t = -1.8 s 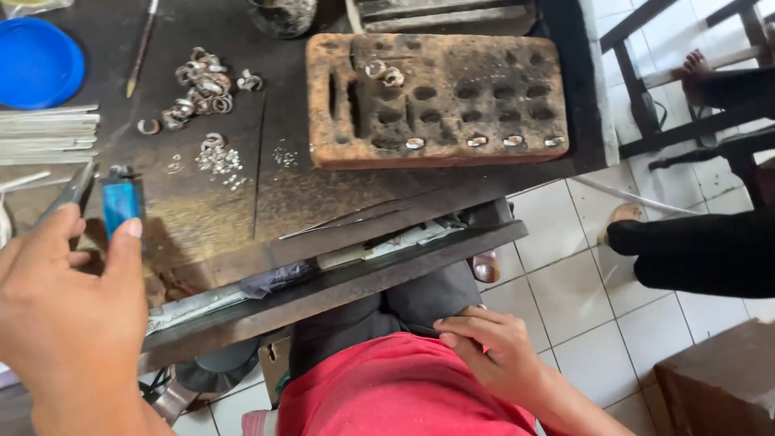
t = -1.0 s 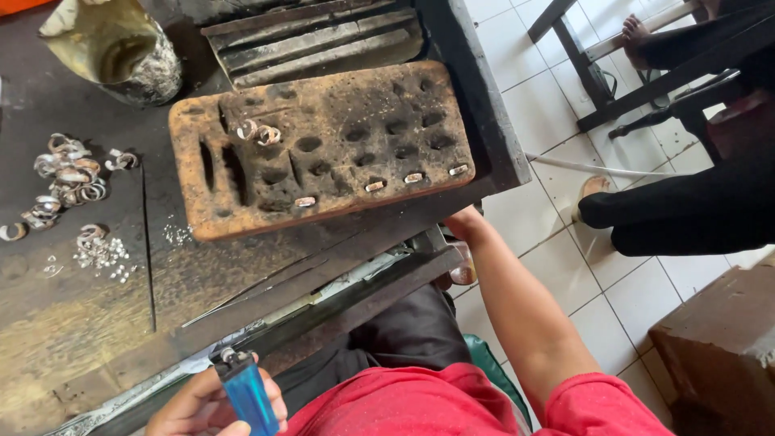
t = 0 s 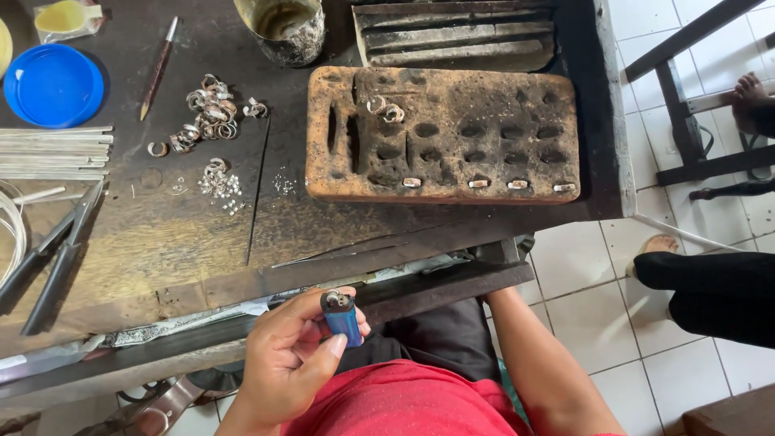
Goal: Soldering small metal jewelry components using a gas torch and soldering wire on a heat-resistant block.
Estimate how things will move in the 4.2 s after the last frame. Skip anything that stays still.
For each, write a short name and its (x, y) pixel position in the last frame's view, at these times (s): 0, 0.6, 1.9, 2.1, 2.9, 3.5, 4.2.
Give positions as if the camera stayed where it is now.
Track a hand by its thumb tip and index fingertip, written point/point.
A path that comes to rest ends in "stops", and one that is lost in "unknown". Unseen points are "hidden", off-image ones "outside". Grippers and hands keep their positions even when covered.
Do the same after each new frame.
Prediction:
blue lighter: (341, 319) (338, 321) (334, 344) (335, 342) (336, 346) (329, 373) (439, 431)
curved brass gas torch: hidden hidden (762, 184) outside (703, 270) (619, 353) (496, 321)
left hand: (342, 335)/(350, 300) (337, 340)/(348, 307) (331, 362)/(343, 343) (332, 361)/(344, 344) (336, 369)/(335, 349) (345, 400)/(358, 366) outside
right hand: (480, 221)/(480, 209) (497, 240)/(500, 225) (677, 160)/(689, 158) (715, 159)/(734, 155) (737, 291)/(720, 282) (541, 399)/(536, 359) outside/(477, 421)

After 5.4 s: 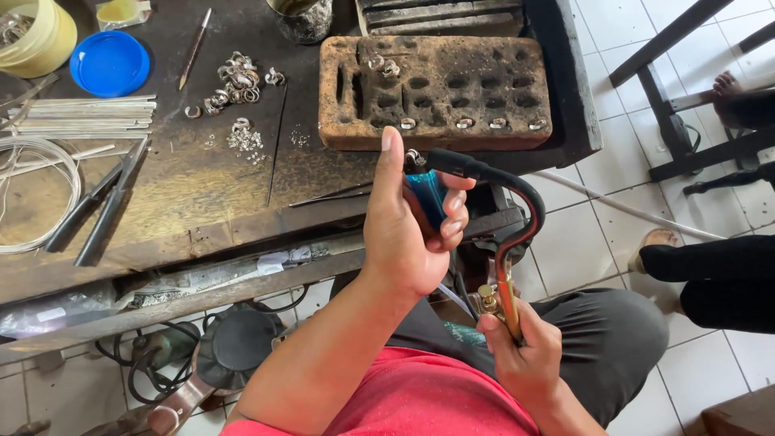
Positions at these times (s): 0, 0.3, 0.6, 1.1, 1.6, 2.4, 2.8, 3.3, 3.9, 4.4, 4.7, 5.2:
blue lighter: (426, 193) (439, 209) (436, 185) (456, 222) (500, 260) (498, 222) (247, 221) (174, 192) (166, 187) stops
curved brass gas torch: (515, 241) (525, 235) (520, 248) (535, 245) (587, 216) (602, 216) (636, 267) (656, 199) (607, 203) (599, 207) (601, 202) (593, 206)
thin metal soldering rod: (276, 143) (276, 143) (276, 143) (276, 143) (276, 143) (276, 143) (276, 143) (276, 143) (276, 143) (277, 151) (280, 151) (242, 161)
left hand: (386, 133)/(467, 185) (419, 171)/(481, 202) (389, 130)/(464, 183) (432, 179)/(502, 217) (536, 274)/(536, 274) (549, 252)/(540, 251) (290, 236)/(293, 204) (179, 215)/(165, 173) (263, 200)/(256, 209) (250, 210)/(250, 231) (240, 214)/(242, 231) (195, 214)/(202, 211)
right hand: (488, 317)/(484, 317) (494, 312)/(492, 298) (492, 316)/(496, 300) (500, 308)/(504, 293) (532, 306)/(528, 285) (553, 279)/(554, 250) (630, 268)/(650, 225) (614, 263)/(608, 255) (583, 270)/(587, 278) (579, 274)/(585, 273) (581, 268)/(586, 271) (578, 275)/(587, 274)

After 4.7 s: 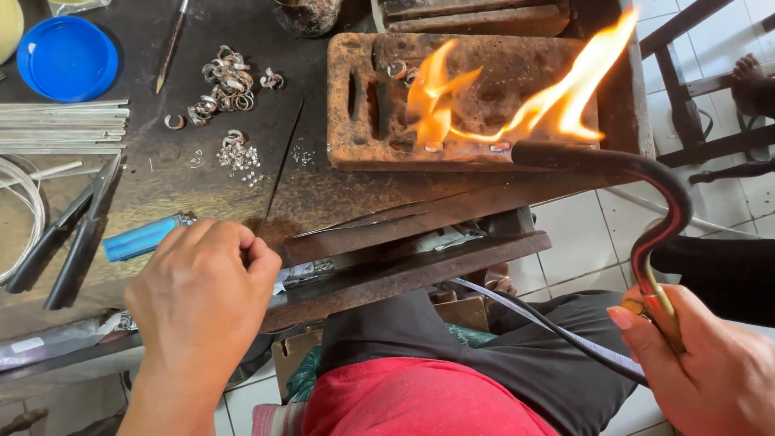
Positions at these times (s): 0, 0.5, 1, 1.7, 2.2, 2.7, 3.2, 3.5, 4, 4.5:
curved brass gas torch: (655, 236) (642, 237) (653, 237) (657, 262) (642, 268) (648, 266) (649, 264) (638, 263) (634, 256) (664, 253)
thin metal soldering rod: (283, 166) (239, 186) (222, 145) (322, 190) (338, 195) (346, 204) stops
left hand: (238, 245)/(242, 267) (185, 256)/(194, 257) (159, 157)/(185, 140) (309, 199)/(334, 182) (328, 209)/(340, 196) (340, 212)/(349, 199) (344, 209)/(353, 200) (344, 208)/(353, 199) stops
right hand: (628, 311)/(630, 311) (622, 315)/(629, 312) (614, 310)/(618, 317) (625, 338)/(625, 334) (616, 341)/(617, 333) (614, 342)/(628, 335) (616, 336)/(630, 332) (608, 336)/(625, 338) (607, 332)/(619, 316) (621, 327)/(625, 334)

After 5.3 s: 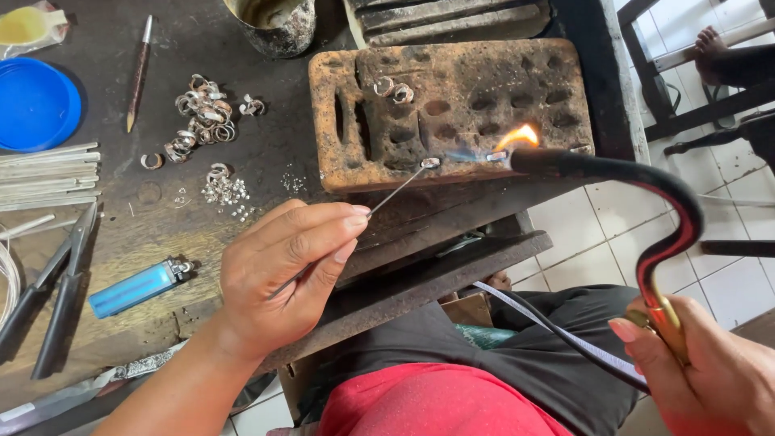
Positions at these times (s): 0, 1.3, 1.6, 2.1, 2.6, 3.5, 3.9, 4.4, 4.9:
curved brass gas torch: (664, 248) (702, 247) (641, 253) (667, 249) (627, 255) (643, 245) (640, 251) (676, 247) (651, 253)
right hand: (627, 329)/(638, 324) (643, 324)/(650, 336) (615, 326)/(625, 326) (627, 321)/(637, 322) (609, 327)/(621, 311) (620, 324)/(621, 321) (616, 329)/(621, 320) (631, 320)/(639, 337) (615, 325)/(626, 317)

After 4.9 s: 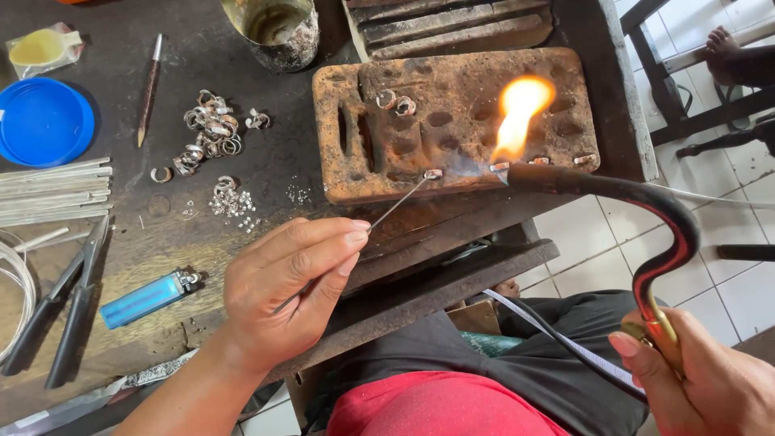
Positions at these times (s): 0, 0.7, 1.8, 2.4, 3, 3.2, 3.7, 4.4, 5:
right hand: (623, 338)/(635, 329) (625, 341)/(634, 330) (636, 340)/(639, 337) (638, 344)/(646, 332) (648, 347)/(655, 341) (638, 348)/(650, 339) (628, 351)/(637, 338) (634, 346)/(642, 341) (629, 344)/(638, 335)

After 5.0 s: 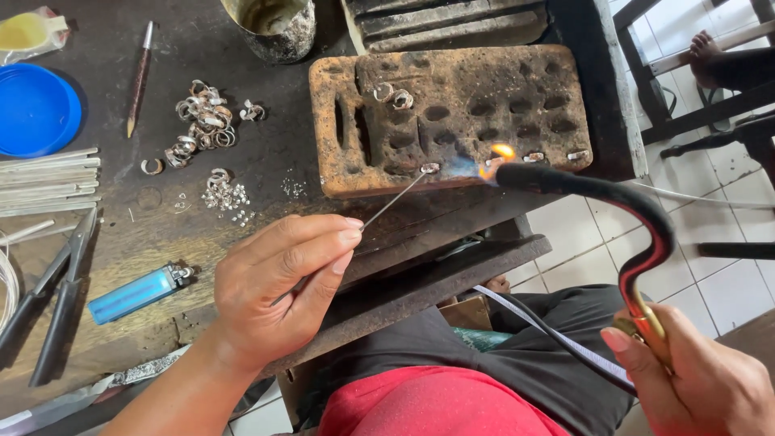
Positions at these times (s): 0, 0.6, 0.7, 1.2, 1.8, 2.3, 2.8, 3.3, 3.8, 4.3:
curved brass gas torch: (642, 260) (694, 249) (671, 255) (665, 259) (641, 265) (701, 256) (671, 259) (651, 265) (652, 269) (706, 265)
right hand: (618, 337)/(626, 329) (638, 324)/(645, 348) (628, 326)/(634, 338) (633, 334)/(636, 334) (615, 337)/(622, 327) (638, 329)/(638, 339) (624, 331)/(629, 326) (630, 337)/(635, 334) (622, 347)/(629, 340) (642, 337)/(643, 350)

